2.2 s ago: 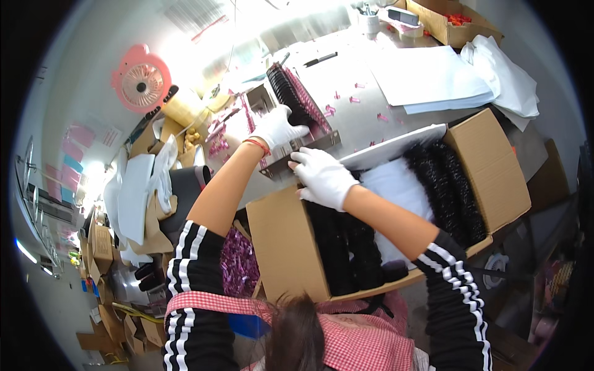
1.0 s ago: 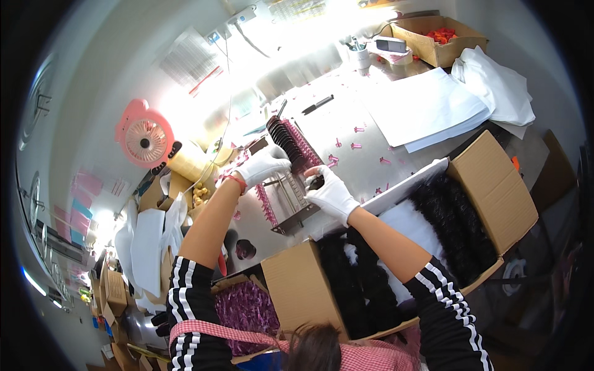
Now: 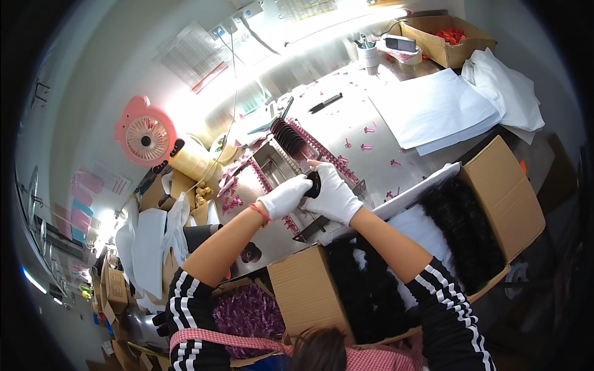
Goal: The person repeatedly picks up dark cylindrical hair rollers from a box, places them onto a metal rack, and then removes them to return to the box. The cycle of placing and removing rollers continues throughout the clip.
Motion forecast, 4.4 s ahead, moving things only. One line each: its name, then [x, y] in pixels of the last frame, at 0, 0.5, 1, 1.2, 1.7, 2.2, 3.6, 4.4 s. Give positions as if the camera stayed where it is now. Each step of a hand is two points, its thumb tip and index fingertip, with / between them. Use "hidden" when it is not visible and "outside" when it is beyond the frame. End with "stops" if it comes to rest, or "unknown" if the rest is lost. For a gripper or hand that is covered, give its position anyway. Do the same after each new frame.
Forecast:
stack of dark tinted lenses: [313, 184] [313, 179] [329, 169] [315, 169] [322, 176] [316, 190] [289, 283] [267, 342]
left hand: [310, 185]/[314, 191] [295, 155]/[275, 141] [311, 147]/[304, 139] [309, 173]/[304, 171] [298, 145]/[289, 133] [311, 120]/[306, 117] [304, 285]/[285, 276] [263, 341]/[271, 324]
right hand: [302, 201]/[310, 160] [307, 188]/[310, 173] [317, 175]/[327, 163] [302, 191]/[314, 151] [315, 184]/[321, 166] [317, 196]/[314, 183] [286, 283]/[294, 274] [290, 246]/[287, 246]

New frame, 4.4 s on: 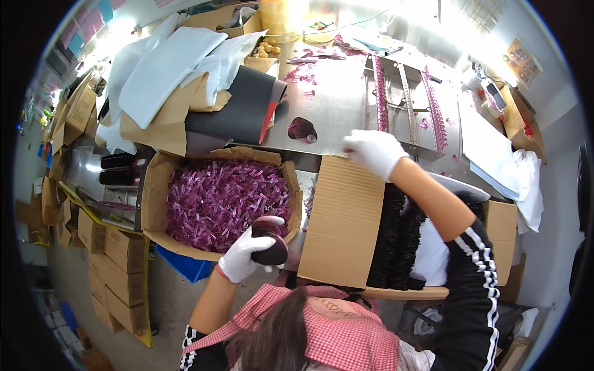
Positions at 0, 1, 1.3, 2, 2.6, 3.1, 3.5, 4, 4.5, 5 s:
slotted metal lens rack: [407, 107] [407, 107] [407, 107] [407, 107] [410, 85] [320, 148] [218, 178] [184, 212] [200, 224] [169, 212]
stack of dark tinted lenses: [268, 244] [374, 218] [424, 243] hidden hidden hidden hidden hidden hidden hidden
thin metal rods: hidden hidden hidden hidden hidden hidden hidden [402, 154] [328, 119] [510, 187]
left hand: [269, 240]/[280, 222] [369, 212]/[371, 190] [430, 256]/[434, 235] [428, 271]/[423, 265] [382, 152]/[357, 105] [324, 175]/[340, 112] [227, 190]/[216, 136] [186, 216]/[177, 173] [200, 228]/[197, 185] [154, 228]/[170, 168]
right hand: [355, 152]/[349, 151] [398, 202]/[395, 201] [437, 248]/[441, 243] [426, 179]/[428, 167] [427, 106]/[431, 102] [417, 195]/[417, 194] [362, 175]/[365, 184] [425, 110]/[417, 119] [384, 102]/[381, 110] [549, 195]/[546, 197]

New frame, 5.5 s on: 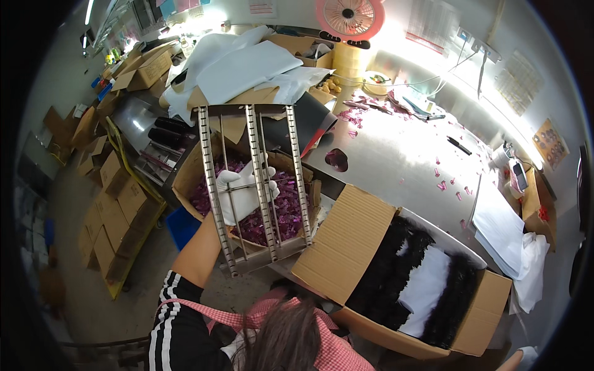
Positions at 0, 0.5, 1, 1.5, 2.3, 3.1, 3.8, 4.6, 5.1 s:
slotted metal lens rack: [256, 185] [322, 211] [304, 208] [310, 220] hidden hidden hidden hidden hidden
loose purple tinted lens: [336, 160] [336, 160] [336, 160] [336, 160] [336, 160] [311, 165] [287, 170] [329, 191] [324, 199]
left hand: [235, 176]/[267, 155] [307, 222]/[339, 180] [309, 222]/[332, 192] [289, 222]/[307, 168] [351, 184]/[357, 161] [341, 189]/[355, 176] [277, 148]/[291, 156] [317, 169]/[333, 168] [325, 196]/[318, 185]

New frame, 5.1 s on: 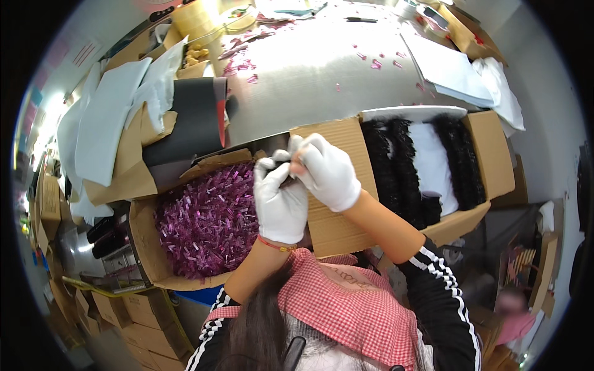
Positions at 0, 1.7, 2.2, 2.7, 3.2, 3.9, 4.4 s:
metal rack loaded with tinted lenses: hidden [337, 315] [321, 317] [340, 303] [492, 255] [383, 33] [351, 31]
left hand: [284, 167]/[269, 163] [373, 99]/[373, 96] [399, 95]/[394, 91] [411, 107]/[412, 99] [477, 266]/[481, 256] outside [325, 45]/[331, 53]
right hand: [289, 163]/[299, 157] [331, 306]/[326, 308] [319, 318]/[315, 323] [336, 307]/[336, 307] [460, 272]/[465, 278] [444, 2]/outside [410, 60]/[397, 50]

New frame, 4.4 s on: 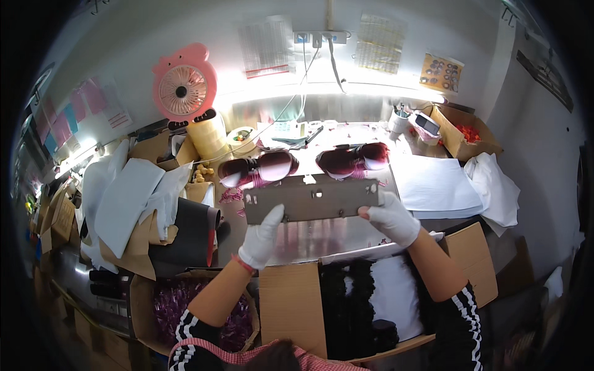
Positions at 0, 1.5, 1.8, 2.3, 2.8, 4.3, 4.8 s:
metal rack loaded with tinted lenses: [309, 184] [301, 194] stops
small stack of dark tinted lenses: hidden [357, 214] [348, 245] [395, 271] [413, 337] stops
single red tinted lens: hidden [329, 205] [317, 238] [258, 262] [294, 289] [359, 342] [382, 322]
left hand: [278, 205]/[288, 208] [325, 248]/[317, 228] [324, 235]/[326, 227] [270, 264]/[263, 259] [293, 294]/[293, 288] [323, 341]/[314, 345] [211, 277]/[210, 270]
right hand: [359, 210]/[349, 201] [356, 225]/[353, 201] [347, 256]/[341, 230] [393, 277]/[387, 261] [415, 342]/[413, 336] [359, 339]/[358, 341] [386, 325]/[386, 310]

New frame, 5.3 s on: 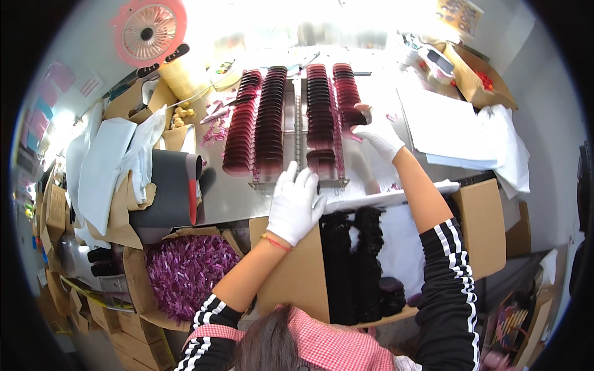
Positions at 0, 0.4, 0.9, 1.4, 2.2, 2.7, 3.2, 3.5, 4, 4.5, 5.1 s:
stack of dark red tinted lenses: [354, 118] [345, 130] [326, 205] [329, 189] [333, 178] [339, 213] [304, 270] [253, 274] [212, 260] [209, 249] [221, 257]
left hand: [322, 198]/[314, 176] [318, 205]/[314, 181] [312, 174]/[319, 161] [331, 193]/[329, 182] [335, 186]/[339, 170] [322, 181]/[332, 172] [283, 238]/[304, 227] [225, 247]/[243, 242] [187, 254]/[196, 245] [193, 248]/[203, 237] [215, 257]/[217, 248]
right hand: [352, 128]/[356, 103] [346, 138]/[340, 112] [335, 202]/[320, 170] [357, 107]/[353, 79] [354, 99]/[341, 86] [342, 222]/[334, 178] [318, 272]/[310, 281] [277, 278]/[264, 287] [233, 260]/[238, 257] [233, 259]/[234, 253] [218, 253]/[219, 242]

